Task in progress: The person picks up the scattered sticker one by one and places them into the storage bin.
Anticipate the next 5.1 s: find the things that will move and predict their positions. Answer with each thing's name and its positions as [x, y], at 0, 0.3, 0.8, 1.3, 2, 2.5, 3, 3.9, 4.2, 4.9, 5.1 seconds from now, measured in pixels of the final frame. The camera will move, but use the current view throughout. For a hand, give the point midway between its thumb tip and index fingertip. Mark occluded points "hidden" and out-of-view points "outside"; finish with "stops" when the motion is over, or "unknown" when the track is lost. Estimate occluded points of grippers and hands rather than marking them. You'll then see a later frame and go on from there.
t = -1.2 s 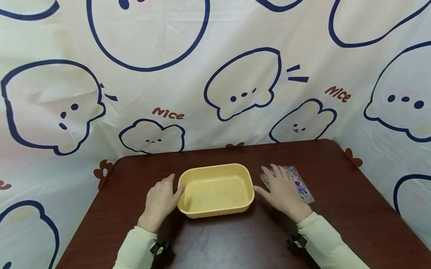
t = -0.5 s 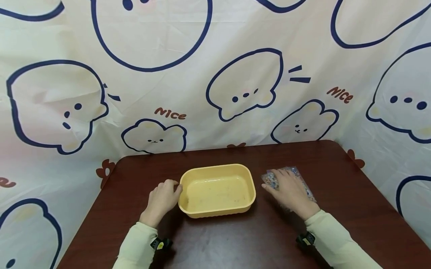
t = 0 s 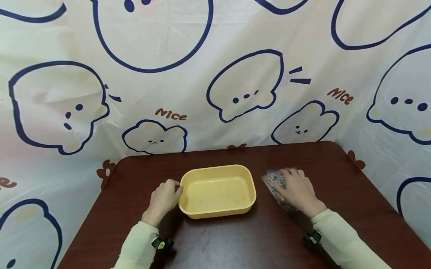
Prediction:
clear sticker sheet with purple, blue and orange cartoon figures: [290, 185] [290, 185] [290, 185] [290, 185] [290, 185] [291, 186] [293, 185] [294, 182] [293, 183] [296, 181] [296, 180]
right hand: [271, 177] [275, 179] [285, 185] [291, 188] [293, 191] [297, 189] [301, 189] [302, 180] [304, 181] [306, 180] [307, 177]

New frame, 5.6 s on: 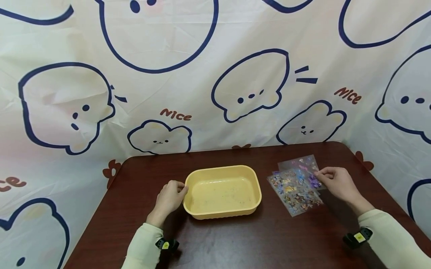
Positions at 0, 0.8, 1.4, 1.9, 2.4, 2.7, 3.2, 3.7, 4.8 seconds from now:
clear sticker sheet with purple, blue and orange cartoon figures: [302, 176] [288, 172] [277, 176] [263, 179] [253, 183] [250, 186] [242, 189] [238, 191] [225, 196]
right hand: [311, 175] [300, 174] [287, 177] [272, 179] [260, 182] [255, 183] [247, 185] [242, 189] [243, 187]

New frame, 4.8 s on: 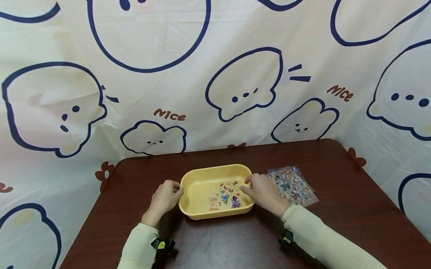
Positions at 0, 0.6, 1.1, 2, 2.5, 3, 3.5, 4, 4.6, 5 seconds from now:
right hand: [238, 186] [238, 185] [240, 184] [246, 182] [252, 182] [259, 181] [264, 180] [270, 181] [278, 184] [281, 184]

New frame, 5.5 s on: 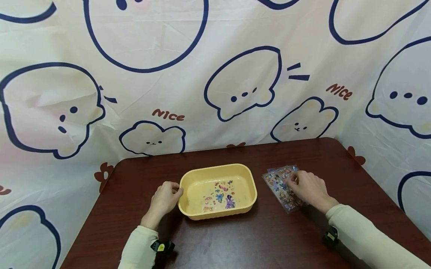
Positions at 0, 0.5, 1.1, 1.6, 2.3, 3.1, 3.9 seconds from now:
right hand: [284, 184] [290, 184] [295, 183] [295, 186] [296, 188] [299, 183] [299, 182]

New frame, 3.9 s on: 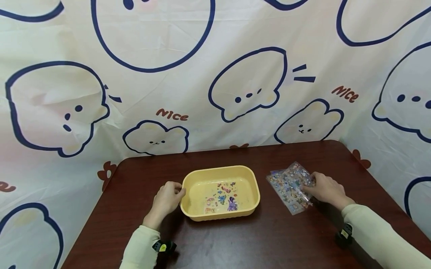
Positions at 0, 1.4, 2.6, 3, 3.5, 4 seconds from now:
right hand: [302, 184] [308, 186] [311, 186] [311, 185] [311, 183] [308, 180]

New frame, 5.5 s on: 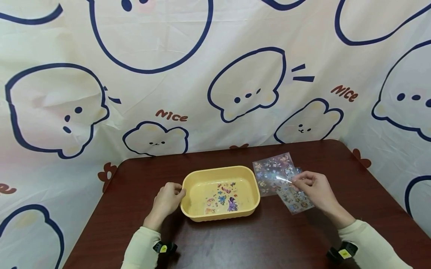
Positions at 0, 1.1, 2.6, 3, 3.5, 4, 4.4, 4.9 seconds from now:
clear sticker sheet with small brown and blue designs: [275, 175] [258, 181] [240, 188] [239, 190] [237, 192] [235, 194] [233, 196] [218, 199]
right hand: [289, 180] [269, 187] [248, 189] [246, 190] stops

